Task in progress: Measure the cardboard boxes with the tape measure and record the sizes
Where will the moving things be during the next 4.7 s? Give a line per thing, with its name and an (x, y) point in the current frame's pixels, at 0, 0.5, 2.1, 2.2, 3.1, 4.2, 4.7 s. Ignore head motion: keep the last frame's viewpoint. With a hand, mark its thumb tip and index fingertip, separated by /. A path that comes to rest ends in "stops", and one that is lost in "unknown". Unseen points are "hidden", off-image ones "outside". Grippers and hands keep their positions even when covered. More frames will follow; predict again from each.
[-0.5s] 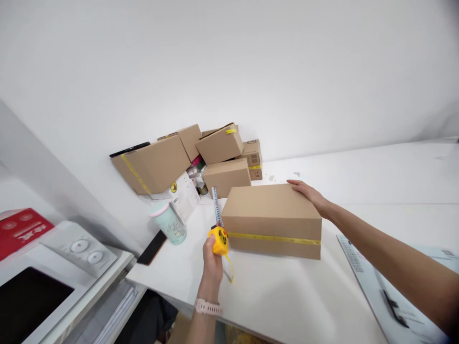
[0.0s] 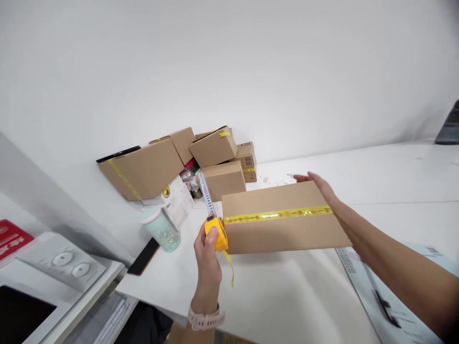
cardboard box with yellow tape: (280, 219) (282, 214) (279, 235) (278, 236) (279, 237) (268, 230) (268, 230)
yellow tape measure: (216, 234) (290, 301) (256, 288) (257, 290) (268, 302) (240, 332) (246, 282)
left hand: (215, 225)/(217, 216) (297, 305)/(268, 252) (253, 264)/(269, 252) unknown

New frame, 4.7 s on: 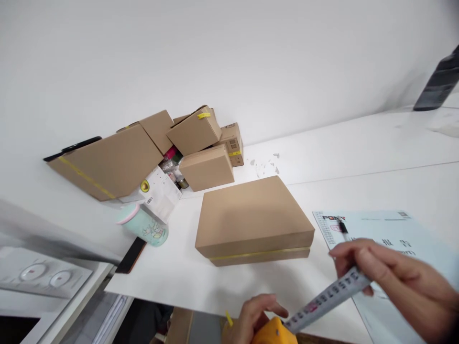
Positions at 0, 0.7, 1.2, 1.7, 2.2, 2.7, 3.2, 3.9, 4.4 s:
yellow tape measure: (231, 271) (236, 221) (246, 207) (243, 206) stops
black and clear pen: (344, 232) (355, 249) (377, 248) (419, 254) (384, 243) (393, 247) (384, 246) stops

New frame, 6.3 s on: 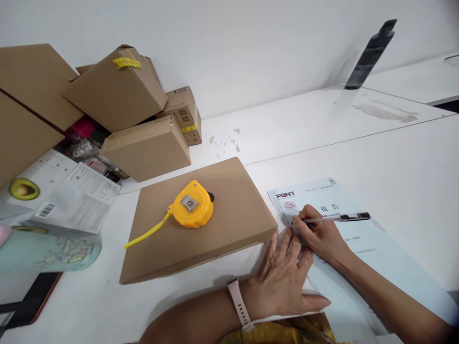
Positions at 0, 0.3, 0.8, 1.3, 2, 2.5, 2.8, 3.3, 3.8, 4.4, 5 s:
yellow tape measure: (192, 205) (192, 205) (192, 205) (192, 205) (192, 205) (192, 205) (192, 205) (192, 205) (192, 205) (192, 205) (190, 222)
black and clear pen: (329, 220) (330, 220) (329, 217) (330, 218) (332, 218) (331, 217) (331, 217) (332, 217) (334, 218) (306, 226) (330, 248)
left hand: (340, 307)/(314, 243) (341, 307)/(313, 244) (340, 307)/(312, 244) (340, 308)/(312, 246) (339, 307)/(310, 248) (338, 306)/(311, 248) (341, 308)/(311, 248) (339, 307)/(310, 248) (339, 308)/(310, 249) (323, 285)/(319, 273) (165, 230)/(194, 211)
right hand: (293, 216)/(302, 226) (294, 217)/(303, 226) (294, 217)/(303, 226) (294, 217)/(303, 225) (294, 215)/(306, 225) (294, 215)/(304, 225) (295, 216)/(305, 225) (295, 216)/(306, 225) (296, 214)/(306, 223) (312, 214)/(294, 196) (312, 205)/(295, 197)

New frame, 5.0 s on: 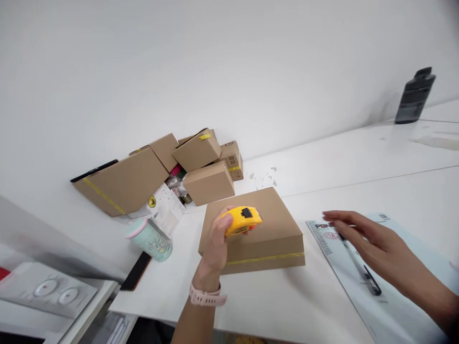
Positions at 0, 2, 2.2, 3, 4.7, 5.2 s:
cardboard box with yellow tape: (252, 230) (252, 230) (252, 230) (252, 230) (246, 229) (249, 213)
yellow tape measure: (242, 220) (191, 223) (189, 223) (262, 283) (196, 274) (195, 228)
left hand: (235, 212)/(245, 211) (188, 212)/(194, 214) (186, 212)/(193, 220) (247, 271)/(265, 260) (188, 277)/(193, 254) (192, 221)/(197, 215)
right hand: (334, 222)/(323, 218) (275, 204)/(277, 220) (274, 204)/(287, 219) (244, 192)/(251, 197) (292, 209)/(280, 212) (270, 178)/(273, 180)

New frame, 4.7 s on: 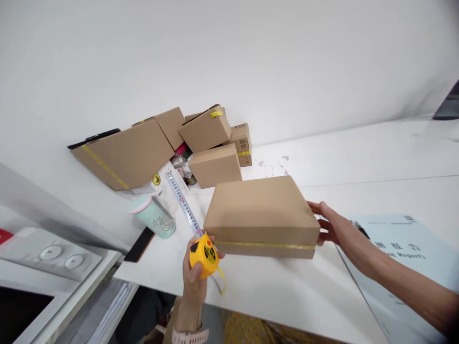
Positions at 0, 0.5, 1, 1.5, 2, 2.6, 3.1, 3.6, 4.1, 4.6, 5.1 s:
cardboard box with yellow tape: (260, 217) (267, 200) (262, 185) (261, 186) (262, 186) (262, 188) (254, 205) stops
yellow tape measure: (204, 256) (206, 211) (278, 254) (284, 262) (292, 263) (292, 267) (262, 313) (294, 337) (310, 329) (247, 190) (244, 191)
black and clear pen: (361, 232) (361, 232) (361, 232) (361, 232) (361, 232) (361, 232) (361, 232) (361, 232) (361, 232) (385, 259) (445, 245)
left hand: (198, 260)/(201, 237) (205, 203)/(209, 197) (284, 255)/(283, 238) (289, 261)/(286, 242) (305, 273)/(291, 243) (304, 280)/(291, 246) (262, 293)/(268, 287) outside/(303, 317) outside/(291, 270) (253, 194)/(246, 174) (361, 295)/(363, 267)
right hand: (319, 200)/(299, 202) (295, 164)/(295, 167) (284, 155)/(274, 152) (281, 159)/(263, 155) (283, 160)/(264, 157) (284, 160)/(265, 152) (296, 220)/(272, 210) (415, 246)/(394, 226) (357, 293)/(335, 283) (373, 241)/(362, 233) (395, 225)/(398, 232)

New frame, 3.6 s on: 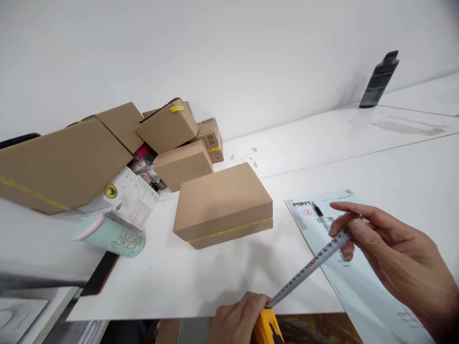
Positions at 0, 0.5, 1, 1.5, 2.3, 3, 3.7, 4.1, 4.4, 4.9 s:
yellow tape measure: (268, 329) (280, 317) (214, 190) stops
black and clear pen: (323, 219) (323, 219) (334, 232) (370, 214) (338, 222) (345, 218) (340, 219) stops
left hand: outside/(274, 307) outside/(260, 266) (220, 195)/(210, 174) (317, 273)/(317, 246) (349, 313)/(327, 253) (349, 311)/(326, 252) (349, 307)/(327, 251) stops
right hand: (350, 223)/(335, 207) (312, 275)/(295, 270) (325, 218)/(317, 212) (337, 203)/(340, 209) (302, 214)/(306, 215) (309, 222)/(317, 231) stops

